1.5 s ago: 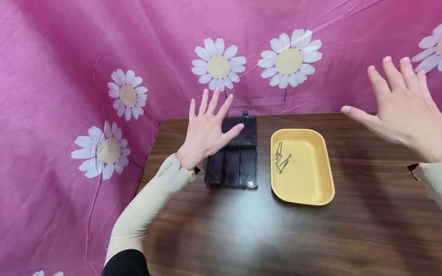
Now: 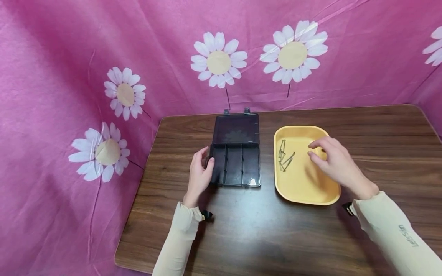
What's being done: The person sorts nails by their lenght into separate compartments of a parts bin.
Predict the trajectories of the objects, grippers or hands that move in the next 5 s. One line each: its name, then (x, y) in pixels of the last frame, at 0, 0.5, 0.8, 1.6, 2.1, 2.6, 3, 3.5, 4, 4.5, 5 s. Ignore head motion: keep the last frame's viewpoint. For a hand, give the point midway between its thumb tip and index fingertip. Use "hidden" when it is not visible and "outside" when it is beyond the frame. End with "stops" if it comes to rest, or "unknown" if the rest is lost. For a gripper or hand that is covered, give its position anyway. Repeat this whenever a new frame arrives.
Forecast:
long metal nail: (289, 159) (289, 159) (289, 159) (289, 159) (285, 160) (286, 159) (286, 159) (288, 159) (293, 151) (296, 147) (296, 144)
left hand: (214, 153) (209, 158) (210, 161) (213, 162) stops
right hand: (318, 151) (304, 160) (309, 154) (298, 154) (297, 158) (300, 160) (300, 161) (300, 162) (300, 155) (307, 150) (305, 147)

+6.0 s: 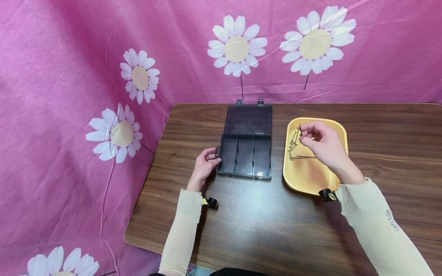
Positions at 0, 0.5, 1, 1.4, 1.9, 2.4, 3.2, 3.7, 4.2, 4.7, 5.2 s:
long metal nail: (300, 131) (288, 137) (267, 142) (254, 149) (247, 152) (243, 155) (241, 159) (241, 157) (241, 159) (244, 164) (244, 164)
right hand: (307, 134) (293, 139) (274, 146) (261, 153) (255, 157) (252, 159) (249, 159) (249, 158) (249, 158) (254, 153) (266, 144)

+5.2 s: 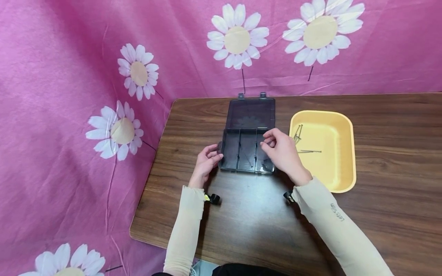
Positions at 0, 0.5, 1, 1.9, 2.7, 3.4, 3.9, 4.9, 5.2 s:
metal nail: (298, 131) (298, 131) (298, 131) (298, 131) (299, 131) (304, 131) (310, 134) stops
right hand: (269, 140) (294, 125) (328, 107) (315, 118) (309, 129) (314, 131) (319, 134) stops

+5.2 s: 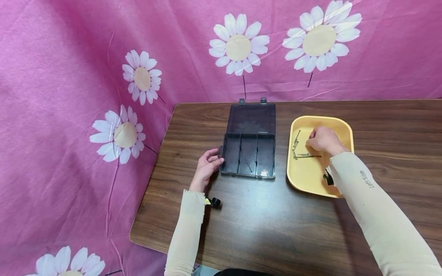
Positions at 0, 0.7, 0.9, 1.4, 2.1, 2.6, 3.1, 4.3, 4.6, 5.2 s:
metal nail: (309, 140) (311, 135) (312, 133) (314, 131) (315, 126) (307, 122) (295, 121) (259, 138) (255, 141) (251, 145)
right hand: (318, 142) (318, 137) (318, 135) (321, 132) (322, 126) (313, 122) (300, 122) (264, 138) (260, 142) (256, 144)

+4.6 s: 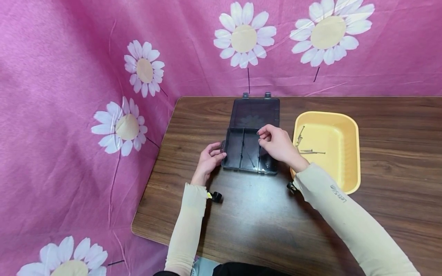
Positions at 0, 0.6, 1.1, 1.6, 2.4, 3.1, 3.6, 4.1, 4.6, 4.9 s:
metal nail: (259, 136) (255, 140) (255, 141) (254, 143) (247, 148) stops
right hand: (265, 137) (260, 139) (260, 140) (261, 141) (266, 139) (297, 165) (340, 186) (342, 175) (330, 163) (326, 160)

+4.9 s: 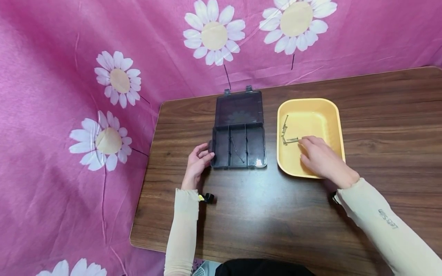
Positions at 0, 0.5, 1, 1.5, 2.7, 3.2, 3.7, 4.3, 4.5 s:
metal nail: (298, 140) (298, 141) (301, 147) (303, 148) (303, 144) (304, 142) (301, 137) (289, 134) (282, 134)
right hand: (308, 148) (306, 145) (311, 147) (313, 148) (313, 149) (312, 145) (307, 139) (294, 135) (288, 136)

